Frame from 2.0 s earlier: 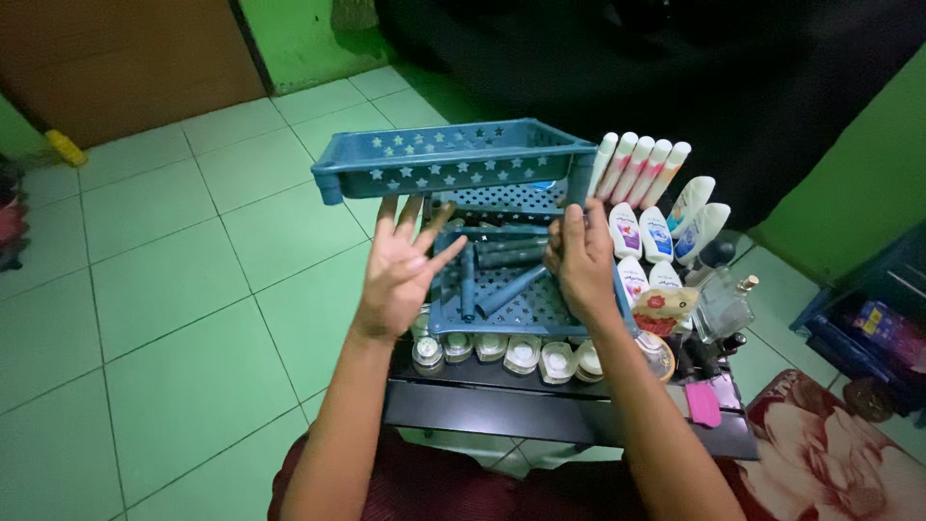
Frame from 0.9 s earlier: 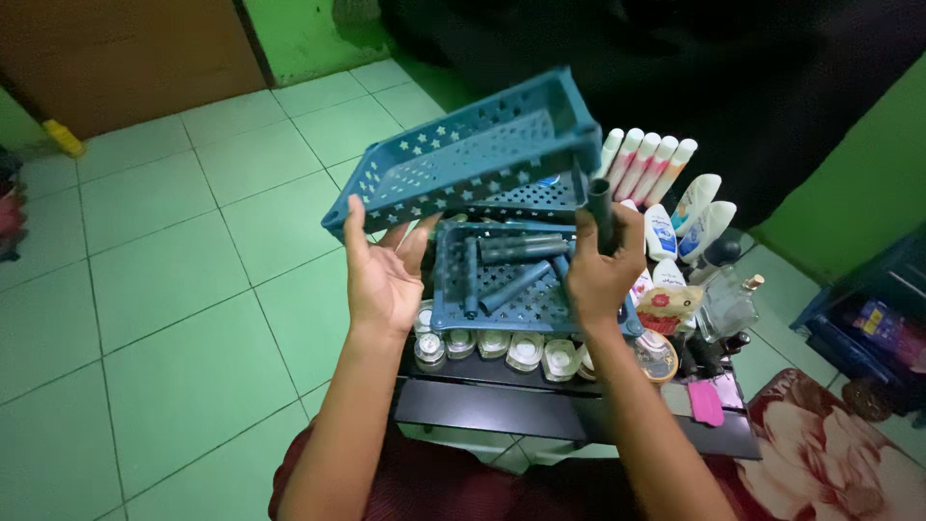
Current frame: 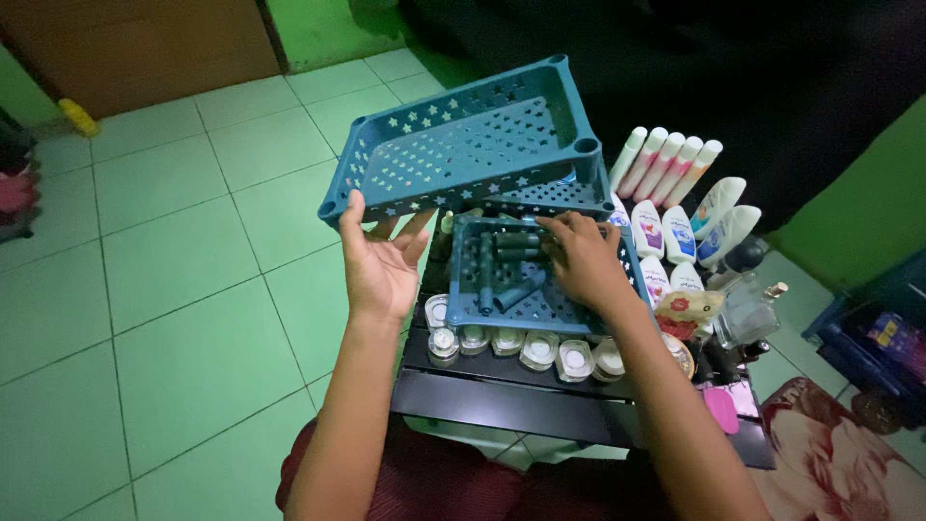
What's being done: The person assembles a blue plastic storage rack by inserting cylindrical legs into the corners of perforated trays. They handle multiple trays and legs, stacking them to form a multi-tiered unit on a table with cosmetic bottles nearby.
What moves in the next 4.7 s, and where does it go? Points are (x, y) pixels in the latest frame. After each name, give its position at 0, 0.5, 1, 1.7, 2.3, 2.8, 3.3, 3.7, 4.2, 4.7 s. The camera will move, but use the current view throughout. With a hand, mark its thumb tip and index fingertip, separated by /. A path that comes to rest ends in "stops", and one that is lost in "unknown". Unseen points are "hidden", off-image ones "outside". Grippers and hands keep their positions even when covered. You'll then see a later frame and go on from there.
blue perforated plastic tray: (460, 145) (475, 159) (536, 130) (521, 151) (508, 156) (544, 182) stops
blue cylindrical rack leg: (604, 251) (595, 270) stops
left hand: (350, 197)/(383, 184) (373, 206)/(397, 196) (449, 167)/(441, 141) (457, 162)/(459, 165) (444, 164)/(425, 159) (438, 195)/(420, 177) (457, 240)/(425, 197) (469, 255)/(438, 202) (415, 260)/(393, 231) (432, 313)/(432, 299)
right hand: (548, 250)/(539, 221) (577, 249)/(579, 215) (631, 179)/(634, 155) (593, 185)/(604, 175) (582, 187)/(607, 174) (559, 230)/(589, 197) (571, 293)/(589, 253) (575, 309)/(595, 267) (562, 300)/(578, 255) (570, 281)/(578, 239)

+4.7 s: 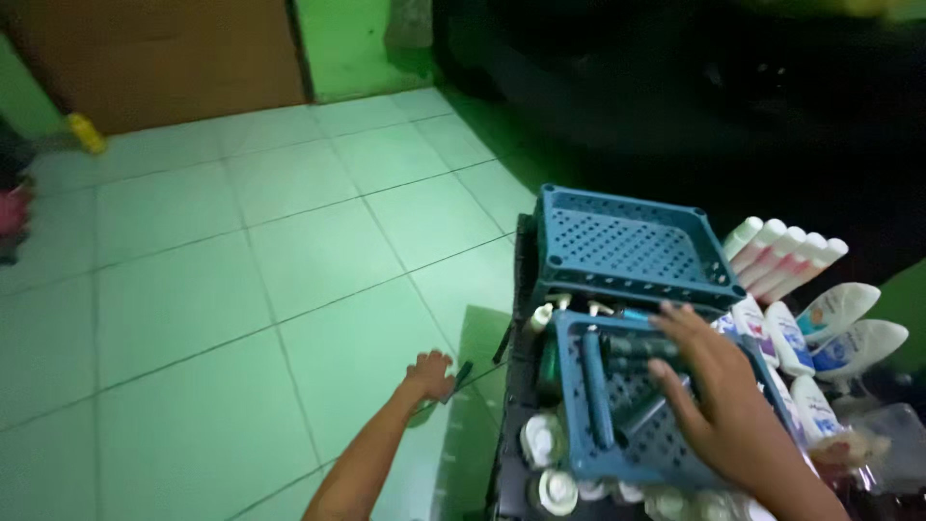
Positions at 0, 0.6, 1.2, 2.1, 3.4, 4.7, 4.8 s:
blue perforated plastic tray: (632, 249) (632, 249) (632, 249) (632, 249) (632, 249) (602, 223) (599, 223)
blue cylindrical rack leg: (457, 381) (457, 381) (425, 364) (468, 258) (580, 336) stops
left hand: (450, 381)/(449, 364) (432, 406)/(429, 383) (422, 385)/(424, 364) (488, 266)/(484, 248) (542, 285)/(546, 257) (537, 237)/(549, 227) (536, 238)/(547, 227)
right hand: (653, 372)/(657, 323) (602, 342)/(591, 310) (612, 365)/(599, 329) (694, 329)/(686, 296) (652, 342)/(642, 314) (698, 333)/(687, 309) (686, 330)/(680, 304)

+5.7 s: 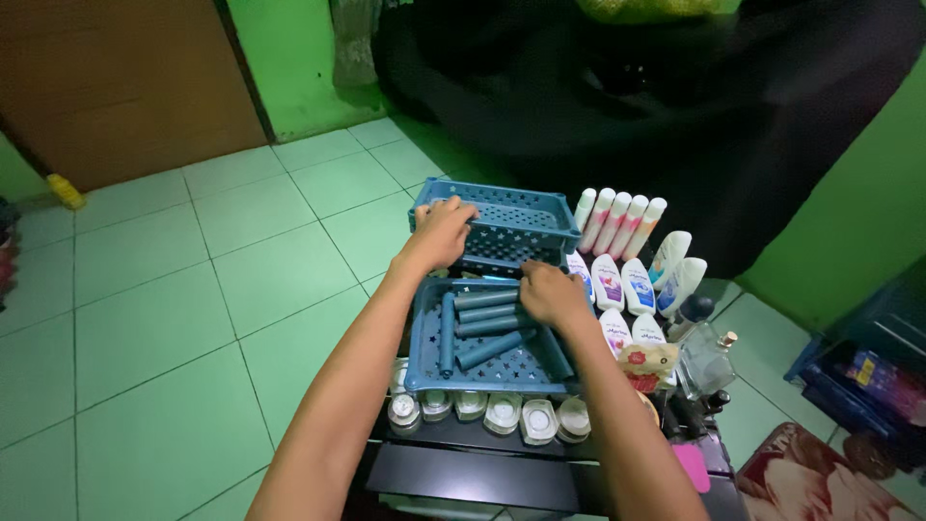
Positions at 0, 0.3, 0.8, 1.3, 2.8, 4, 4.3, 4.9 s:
blue perforated plastic tray: (496, 216) (493, 215) (492, 214) (494, 199) (510, 191) (502, 240) (512, 242) (522, 237)
left hand: (464, 228)/(478, 216) (462, 226)/(476, 217) (462, 230)/(474, 221) (380, 201)/(382, 200) (423, 233)/(427, 243) (412, 263)/(417, 242) (404, 257)/(429, 245) (408, 262)/(421, 239)
right hand: (528, 280)/(525, 277) (526, 276)/(523, 266) (515, 248)/(520, 225) (502, 227)/(508, 216) (527, 232)/(532, 222) (569, 297)/(591, 261) (615, 285)/(612, 261) (621, 293)/(608, 269)

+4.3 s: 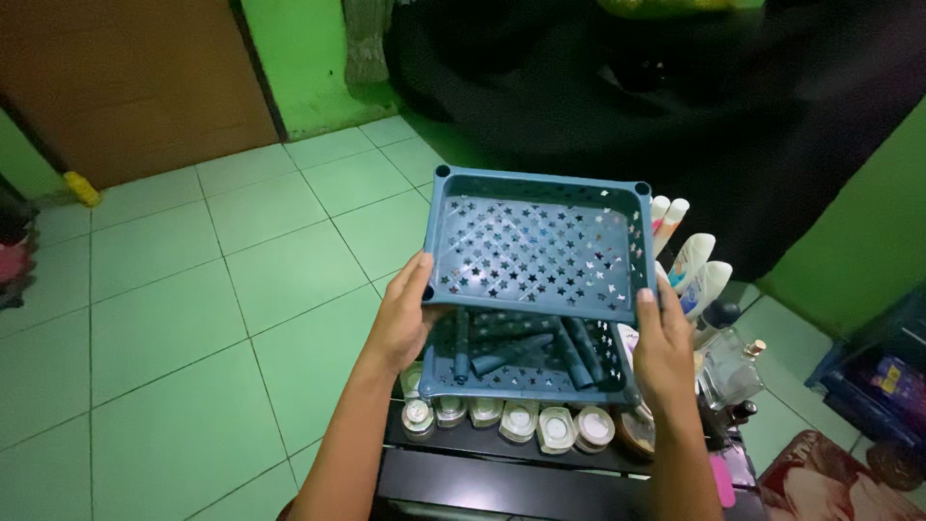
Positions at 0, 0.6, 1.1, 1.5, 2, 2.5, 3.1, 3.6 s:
blue perforated plastic tray: (538, 246) (548, 241) (538, 247) (538, 250) (539, 256) (535, 261) (535, 269) (542, 266)
left hand: (427, 259)/(452, 247) (432, 264)/(444, 240) (424, 263)/(444, 245) (422, 263)/(441, 248) (426, 271)/(438, 256) (449, 303)/(435, 266) (454, 306)/(444, 274) (451, 284)/(447, 268)
right hand: (645, 292)/(640, 267) (649, 300)/(634, 275) (650, 302)/(635, 278) (656, 301)/(637, 279) (658, 302)/(632, 287) (653, 305)/(633, 282) (605, 320)/(621, 293) (623, 312)/(623, 298)

